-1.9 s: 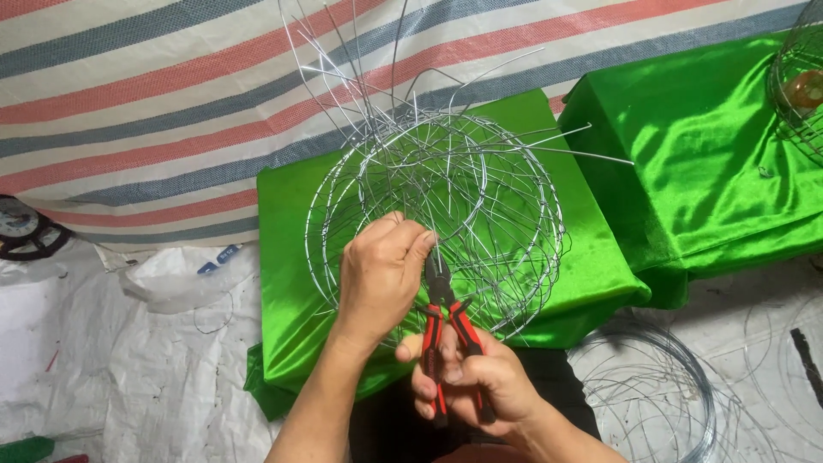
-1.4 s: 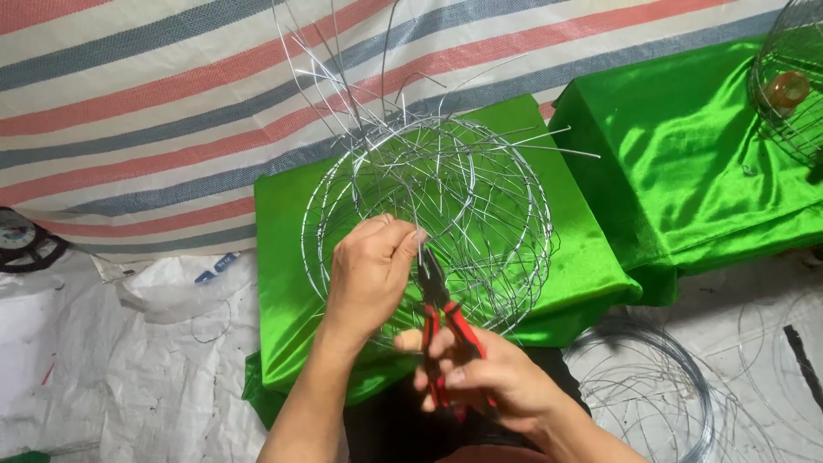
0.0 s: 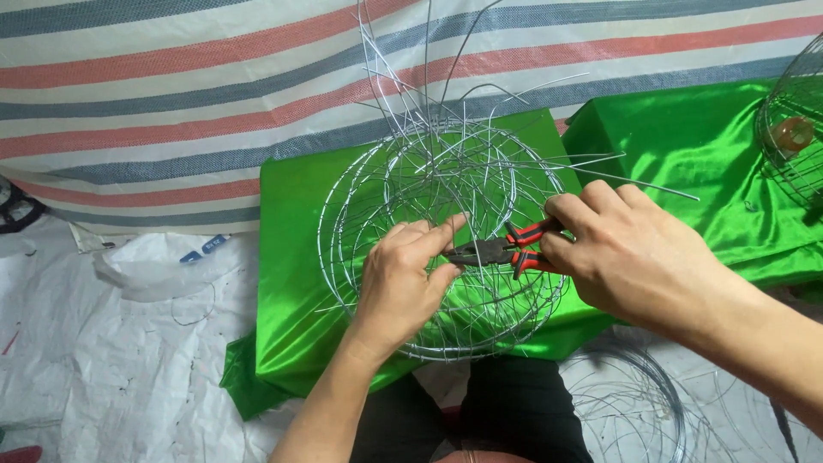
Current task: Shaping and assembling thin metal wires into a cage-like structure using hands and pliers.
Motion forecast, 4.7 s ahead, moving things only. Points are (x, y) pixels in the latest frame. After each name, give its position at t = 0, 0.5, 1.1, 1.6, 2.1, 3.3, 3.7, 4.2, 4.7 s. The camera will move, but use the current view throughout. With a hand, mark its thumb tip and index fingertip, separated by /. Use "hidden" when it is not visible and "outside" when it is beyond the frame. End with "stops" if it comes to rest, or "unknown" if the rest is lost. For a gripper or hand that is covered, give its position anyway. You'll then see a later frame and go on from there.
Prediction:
red and black pliers: (517, 250) (525, 256) (524, 337) (486, 334) (548, 338) (589, 246) stops
unfinished silver wire cage: (442, 242) (447, 241) (452, 243) (457, 238) (452, 243) (454, 230) (442, 224) (450, 220) (455, 221)
left hand: (458, 269)/(460, 215) (471, 279)/(469, 216) (472, 245)/(460, 235) (459, 240)/(447, 214) (452, 231)/(436, 194) (421, 227)/(415, 208) (437, 193)/(423, 148) (448, 163)/(440, 165) (419, 187)/(435, 148)
right hand: (553, 260)/(559, 244) (583, 256)/(577, 273) (524, 404)/(498, 367) (492, 416)/(469, 374) (544, 388)/(523, 357) (484, 236)/(487, 202) (444, 214)/(458, 190) (442, 220)/(442, 200) (473, 212)/(467, 189)

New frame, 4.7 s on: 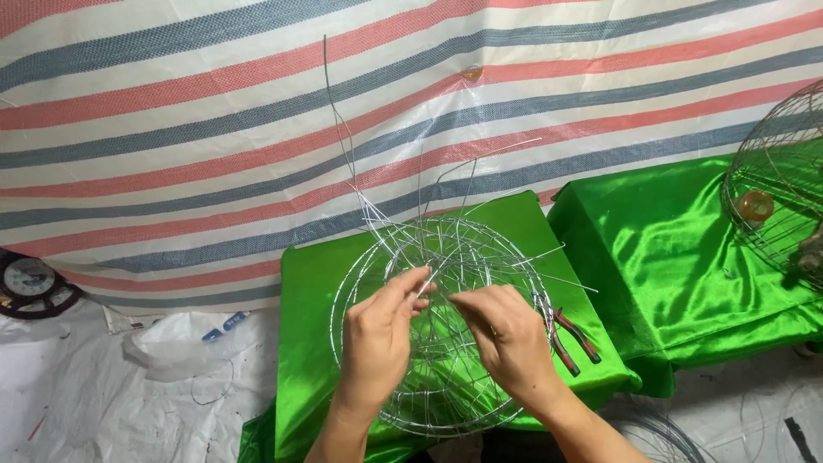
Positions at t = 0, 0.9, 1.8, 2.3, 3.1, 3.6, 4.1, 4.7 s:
unfinished silver wire cage: (442, 324) (437, 326) (436, 331) (437, 334) (435, 330) (435, 332) (437, 333) (435, 339)
left hand: (412, 299)/(422, 269) (433, 315)/(435, 290) (430, 309)/(439, 290) (430, 317)/(424, 259) (425, 295)/(408, 274) (431, 288)/(434, 281) (422, 293)/(432, 275) (429, 291)/(435, 289)
right hand: (458, 313)/(452, 296) (453, 318)/(445, 285) (445, 324)/(434, 312) (440, 319)/(424, 298) (429, 336)/(445, 297) (431, 329)/(441, 308) (429, 334)/(445, 320) (427, 335)/(450, 316)

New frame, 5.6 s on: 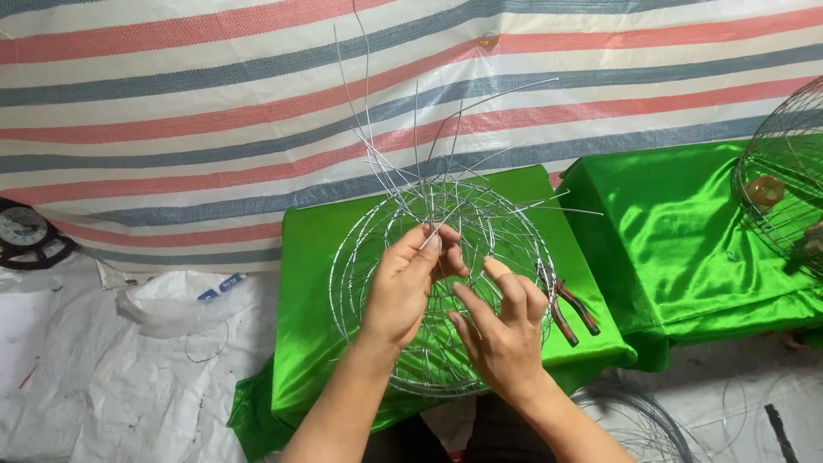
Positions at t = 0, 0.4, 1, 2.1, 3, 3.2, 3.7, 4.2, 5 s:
left hand: (439, 240)/(459, 238) (439, 280)/(459, 232) (416, 297)/(408, 274) (436, 287)/(435, 267) (431, 289)/(414, 266) (434, 289)/(417, 267) (447, 286)/(417, 268) (452, 299)/(414, 276) (454, 293)/(421, 267)
right hand: (449, 311)/(456, 286) (459, 330)/(465, 308) (471, 279)/(479, 270) (471, 274)/(462, 267) (444, 274)/(453, 281) (469, 284)/(455, 274) (483, 331)/(480, 321) (453, 312)/(458, 285) (455, 305)/(454, 264)

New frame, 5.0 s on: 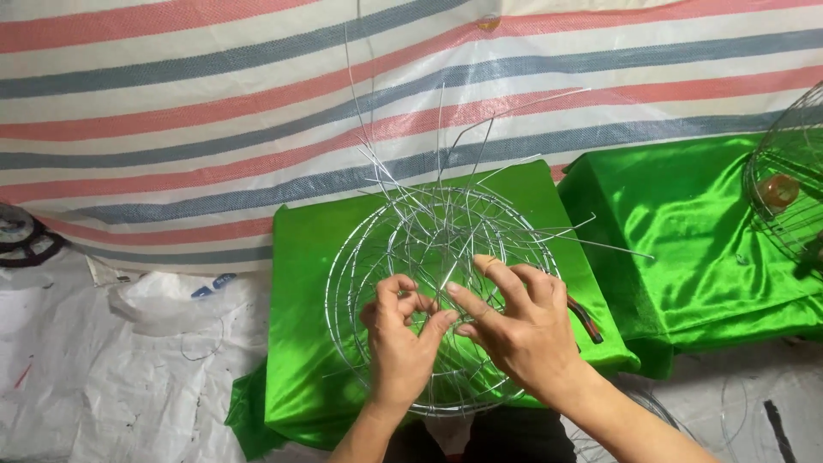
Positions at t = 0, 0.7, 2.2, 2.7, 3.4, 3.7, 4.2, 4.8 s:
unfinished silver wire cage: (442, 298) (467, 294) (438, 304) (448, 311) (451, 302) (450, 304) (450, 301) (457, 308)
left hand: (453, 314)/(418, 287) (436, 293)/(412, 280) (436, 413)/(417, 382) (450, 336)/(409, 277) (443, 321)/(422, 306) (440, 319)/(421, 309) (445, 315)/(421, 308) (471, 313)/(463, 288)
right hand: (454, 328)/(453, 288) (466, 323)/(465, 298) (495, 402)/(492, 390) (482, 351)/(483, 340) (507, 368)/(510, 352) (491, 351)/(488, 343) (517, 355)/(517, 341) (494, 288)/(497, 272)

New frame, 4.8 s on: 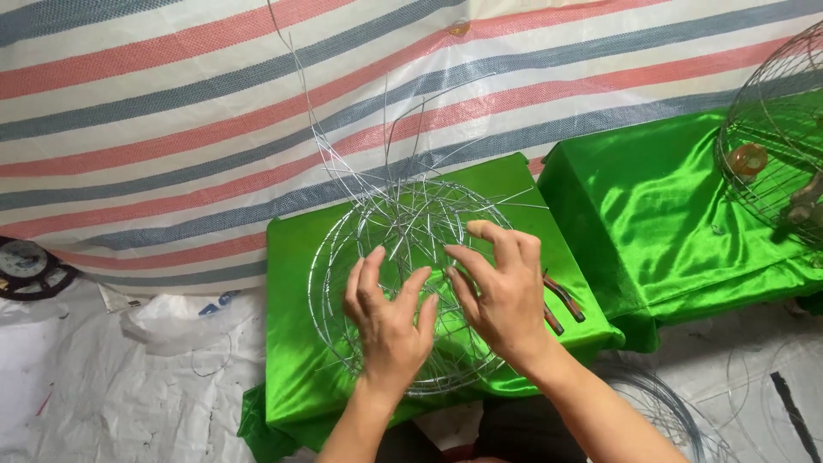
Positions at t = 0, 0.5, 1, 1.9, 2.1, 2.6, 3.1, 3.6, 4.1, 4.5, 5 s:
unfinished silver wire cage: (419, 287) (417, 286) (414, 289) (419, 291) (420, 290) (415, 289) (416, 299) (412, 306) (414, 302) (406, 303) (406, 305)
left hand: (435, 292)/(425, 269) (435, 287)/(427, 266) (412, 279)/(409, 271) (440, 242)/(427, 266) (437, 240)/(428, 264) (464, 338)/(468, 339) (433, 294)/(440, 283) (443, 265)/(435, 266) (436, 264)/(438, 274) (462, 296)/(466, 270) (429, 243)/(424, 228)
right hand: (449, 264)/(450, 249) (446, 264)/(419, 251) (440, 268)/(411, 255) (433, 179)/(430, 183) (434, 178)/(436, 158) (437, 194)/(432, 178) (432, 243)/(437, 167) (420, 230)/(428, 178) (425, 202)/(423, 192) (414, 225)/(423, 213) (427, 212)/(423, 203)

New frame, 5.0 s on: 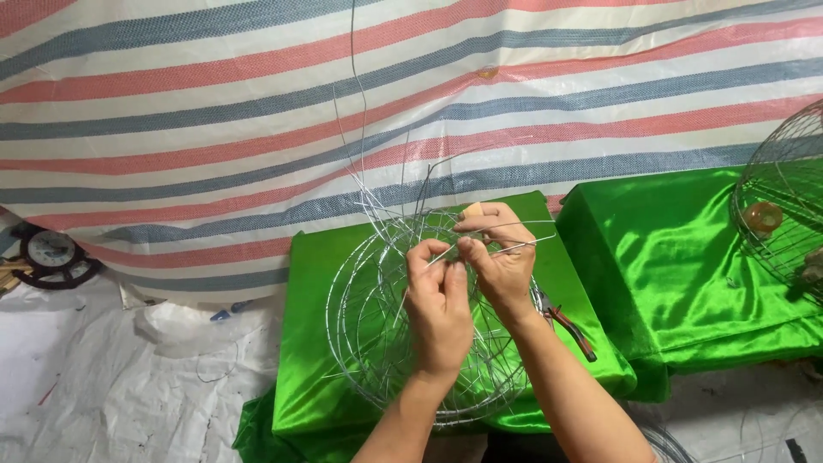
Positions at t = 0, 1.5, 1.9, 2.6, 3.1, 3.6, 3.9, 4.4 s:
left hand: (457, 264)/(454, 250) (463, 309)/(457, 308) (474, 315)/(472, 331) (467, 310)/(458, 307) (454, 293)/(448, 289) (442, 289)/(439, 280) (443, 291)/(438, 283) (455, 286)/(434, 274)
right hand: (459, 235)/(455, 228) (474, 269)/(452, 269) (476, 263)/(469, 246) (459, 327)/(465, 321) (479, 320)/(471, 335) (486, 335)/(481, 347) (458, 325)/(474, 334) (485, 381)/(505, 393)

